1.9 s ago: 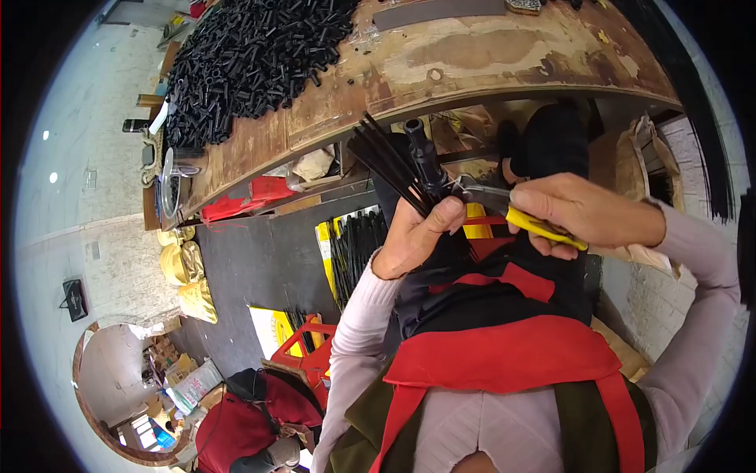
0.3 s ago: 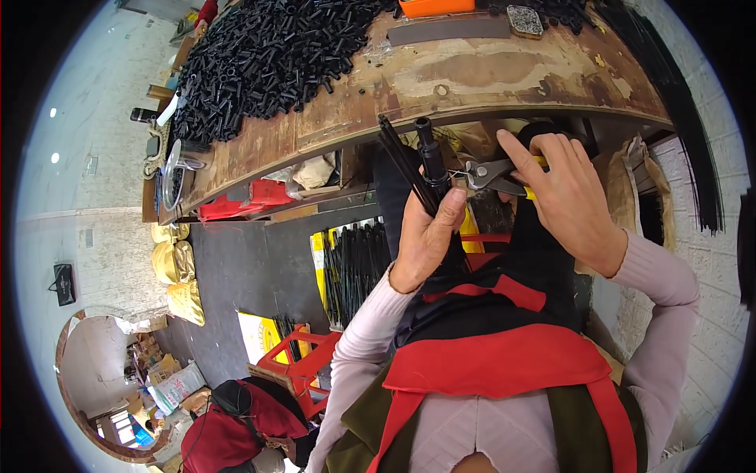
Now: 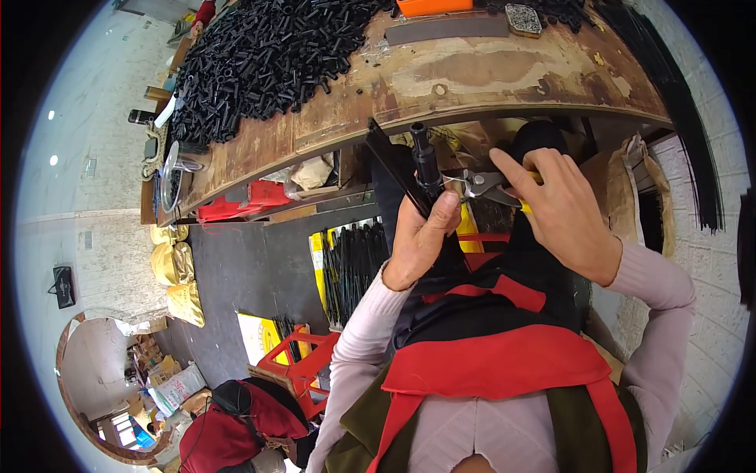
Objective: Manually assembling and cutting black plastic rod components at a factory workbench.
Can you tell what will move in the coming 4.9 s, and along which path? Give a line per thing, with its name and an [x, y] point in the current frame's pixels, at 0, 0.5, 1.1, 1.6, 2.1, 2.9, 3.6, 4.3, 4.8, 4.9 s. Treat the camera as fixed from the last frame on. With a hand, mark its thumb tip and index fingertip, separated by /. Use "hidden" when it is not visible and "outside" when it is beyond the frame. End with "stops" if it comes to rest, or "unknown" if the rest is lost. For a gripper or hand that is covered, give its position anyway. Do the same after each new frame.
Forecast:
yellow-handled cutting pliers: [506, 187] [500, 175] [499, 191] [502, 177] [516, 211] [504, 211] [508, 226] [519, 135] [516, 28] [520, 19]
bundle of black rods with plastic hub: [428, 199] [430, 198] [425, 203] [422, 193] [433, 202] [426, 204] [428, 213] [414, 157] [440, 142] [439, 145]
left hand: [452, 195]/[453, 201] [451, 196]/[454, 204] [451, 198]/[454, 202] [442, 188]/[446, 167] [467, 200]/[468, 166] [454, 208]/[461, 181] [451, 219]/[456, 201] [440, 163]/[450, 149] [456, 131]/[465, 133] [456, 134]/[464, 135]
right hand: [528, 191]/[501, 151] [513, 178]/[487, 135] [522, 193]/[494, 151] [522, 201]/[505, 165] [533, 238]/[515, 201] [518, 219]/[516, 192] [509, 234]/[508, 254] [527, 141]/[527, 126] [536, 33]/[532, 26] [534, 28]/[532, 23]

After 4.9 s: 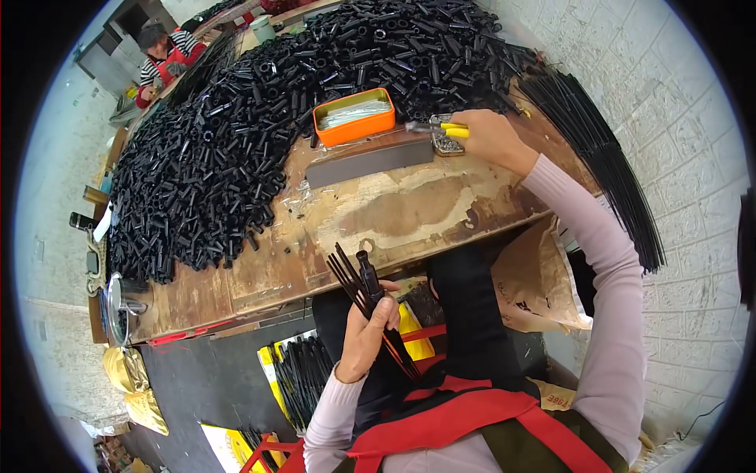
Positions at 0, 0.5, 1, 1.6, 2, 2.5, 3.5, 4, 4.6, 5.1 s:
yellow-handled cutting pliers: [444, 129] [455, 181] [463, 94] [454, 309] [444, 372] [441, 296] [426, 350] [441, 381] [453, 381] [461, 391]
bundle of black rods with plastic hub: [373, 307] [365, 362] [362, 362] [374, 371] [378, 406] [364, 391] [375, 393] [371, 387] [374, 389] [378, 403]
left hand: [388, 298]/[396, 289] [382, 365]/[389, 343] [378, 362]/[386, 341] [368, 378]/[393, 332] [365, 418]/[404, 358] [353, 401]/[393, 352] [365, 406]/[393, 336] [366, 403]/[388, 332] [363, 389]/[403, 370] [369, 411]/[408, 377]
right hand: [459, 137]/[457, 130] [429, 212]/[425, 208] [453, 111]/[455, 114] [426, 333]/[425, 325] [413, 397]/[410, 387] [418, 331]/[408, 321] [401, 377]/[388, 366] [393, 383]/[401, 375] [447, 397]/[433, 378] [451, 405]/[462, 405]

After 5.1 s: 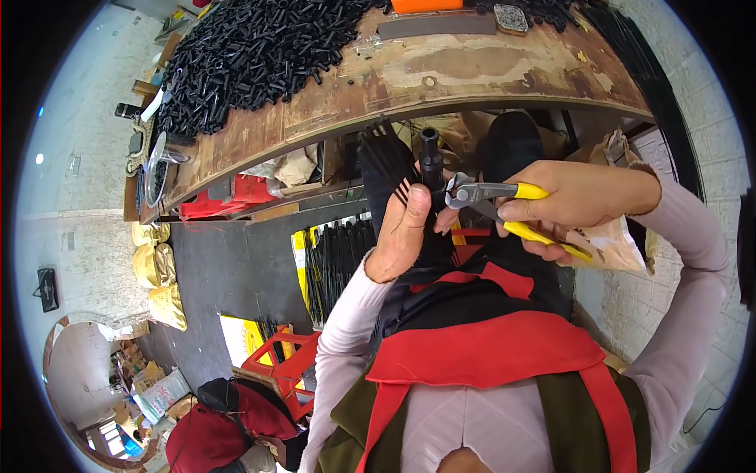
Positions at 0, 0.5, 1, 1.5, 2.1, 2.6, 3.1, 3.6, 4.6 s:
yellow-handled cutting pliers: [513, 206] [511, 155] [522, 69] stops
bundle of black rods with plastic hub: [423, 195] [438, 163] [278, 158] [571, 155] [463, 200] [460, 187] [482, 186] [488, 133] [503, 169]
left hand: [414, 186]/[458, 183] [428, 148]/[462, 152] [215, 140]/[247, 112] [389, 146]/[425, 134] [454, 180]/[467, 166] [459, 187]/[453, 174] [483, 188]/[480, 181] [496, 130]/[491, 126] [524, 162]/[531, 121]
right hand: [502, 217]/[511, 232] [514, 169]/[502, 158] [496, 121]/[494, 94] [669, 168]/[668, 158] [472, 195]/[471, 185] [474, 172]/[473, 159] [499, 171]/[499, 160] [539, 39]/[536, 38] [542, 114]/[521, 103]

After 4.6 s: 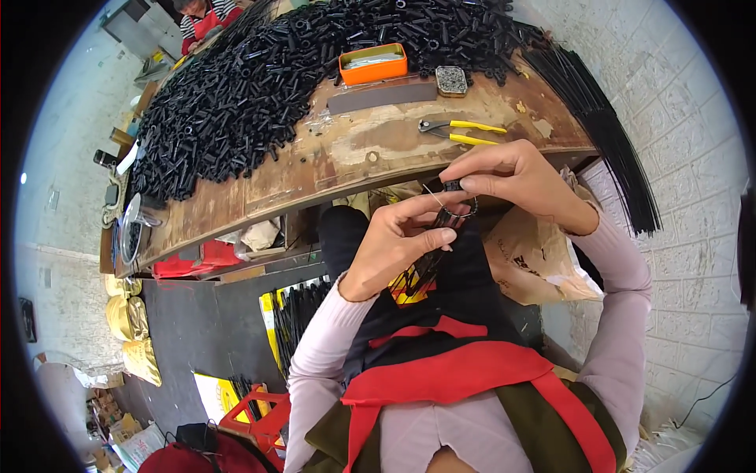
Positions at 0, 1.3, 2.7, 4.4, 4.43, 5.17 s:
bundle of black rods with plastic hub: [435, 242] [426, 266] [486, 245] [350, 249] [351, 248] [371, 212]
small black plastic cap: [452, 186] [446, 209] [501, 223] [312, 207] [313, 206] [353, 174]
left hand: [453, 235]/[460, 193] [446, 250]/[452, 216] [484, 232]/[488, 229] [326, 217]/[322, 187] [327, 215]/[321, 184] [361, 177]/[365, 172]
right hand: [468, 187]/[450, 178] [457, 209]/[452, 201] [508, 237]/[512, 224] [355, 256]/[355, 247] [355, 255]/[356, 245] [471, 148]/[471, 124]

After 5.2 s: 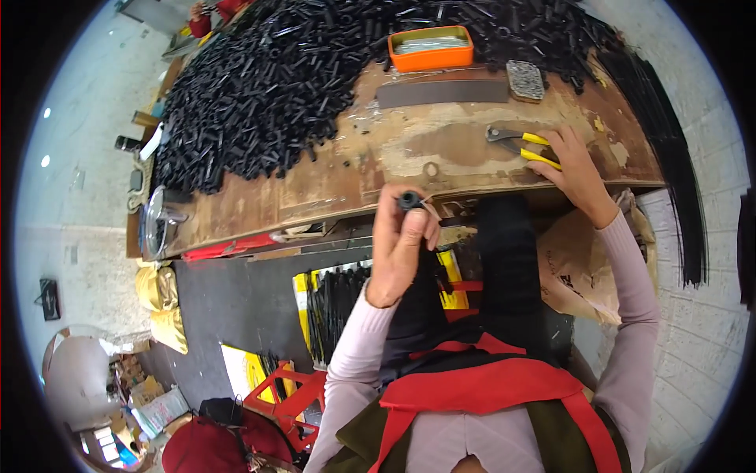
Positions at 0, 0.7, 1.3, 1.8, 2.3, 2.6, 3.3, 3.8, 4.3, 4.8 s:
yellow-handled cutting pliers: [527, 145] [470, 319] [492, 383] [495, 355] [494, 331] [491, 329] [507, 302] [528, 81] [524, 59] [538, 76]
bundle of black rods with plastic hub: [428, 251] [410, 351] [431, 367] [433, 344] [428, 338] [424, 334] [435, 320] [437, 248] [443, 252] [426, 305]
small black plastic cap: [409, 201] [400, 323] [430, 355] [428, 327] [423, 322] [420, 315] [432, 301] [434, 223] [443, 227] [428, 280]
left hand: [420, 209]/[423, 197] [429, 346]/[431, 278] [451, 381]/[463, 328] [456, 357]/[473, 311] [451, 345]/[460, 307] [445, 334]/[444, 313] [461, 318]/[463, 275] [436, 231]/[457, 217] [448, 230]/[466, 224] [432, 287]/[455, 267]
right hand: [539, 164]/[541, 136] [490, 294]/[456, 268] [486, 398]/[475, 363] [505, 370]/[492, 346] [507, 340]/[500, 311] [493, 340]/[484, 321] [499, 302]/[507, 284] [534, 94]/[535, 85] [523, 76]/[525, 72] [527, 97]/[534, 96]

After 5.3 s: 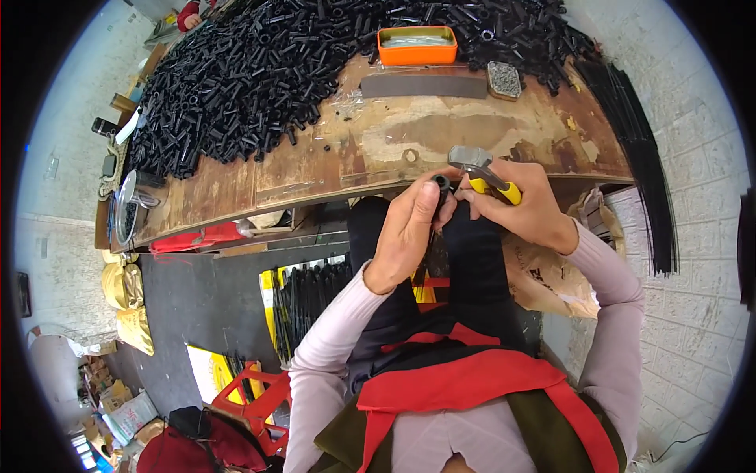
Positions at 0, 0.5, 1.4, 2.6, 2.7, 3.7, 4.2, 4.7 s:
yellow-handled cutting pliers: [489, 180] [469, 196] [465, 196] [472, 267] [470, 265] [520, 131] [503, 135] [485, 139]
bundle of black rods with plastic hub: [431, 234] [426, 253] [412, 275] [404, 279] [401, 281] [181, 325] hidden hidden
small black plastic cap: [441, 183] [435, 203] [421, 224] [404, 241] [404, 244] hidden hidden hidden
left hand: [429, 183]/[457, 175] [421, 204]/[453, 208] [403, 224]/[443, 204] [393, 247]/[422, 243] [393, 251]/[425, 247] unknown
right hand: [471, 200]/[465, 181] [464, 217]/[457, 198] [445, 228]/[443, 212] [473, 299]/[469, 322] [475, 303]/[458, 302] [513, 147]/[519, 133] [515, 176]/[513, 157] [629, 148]/[630, 148]

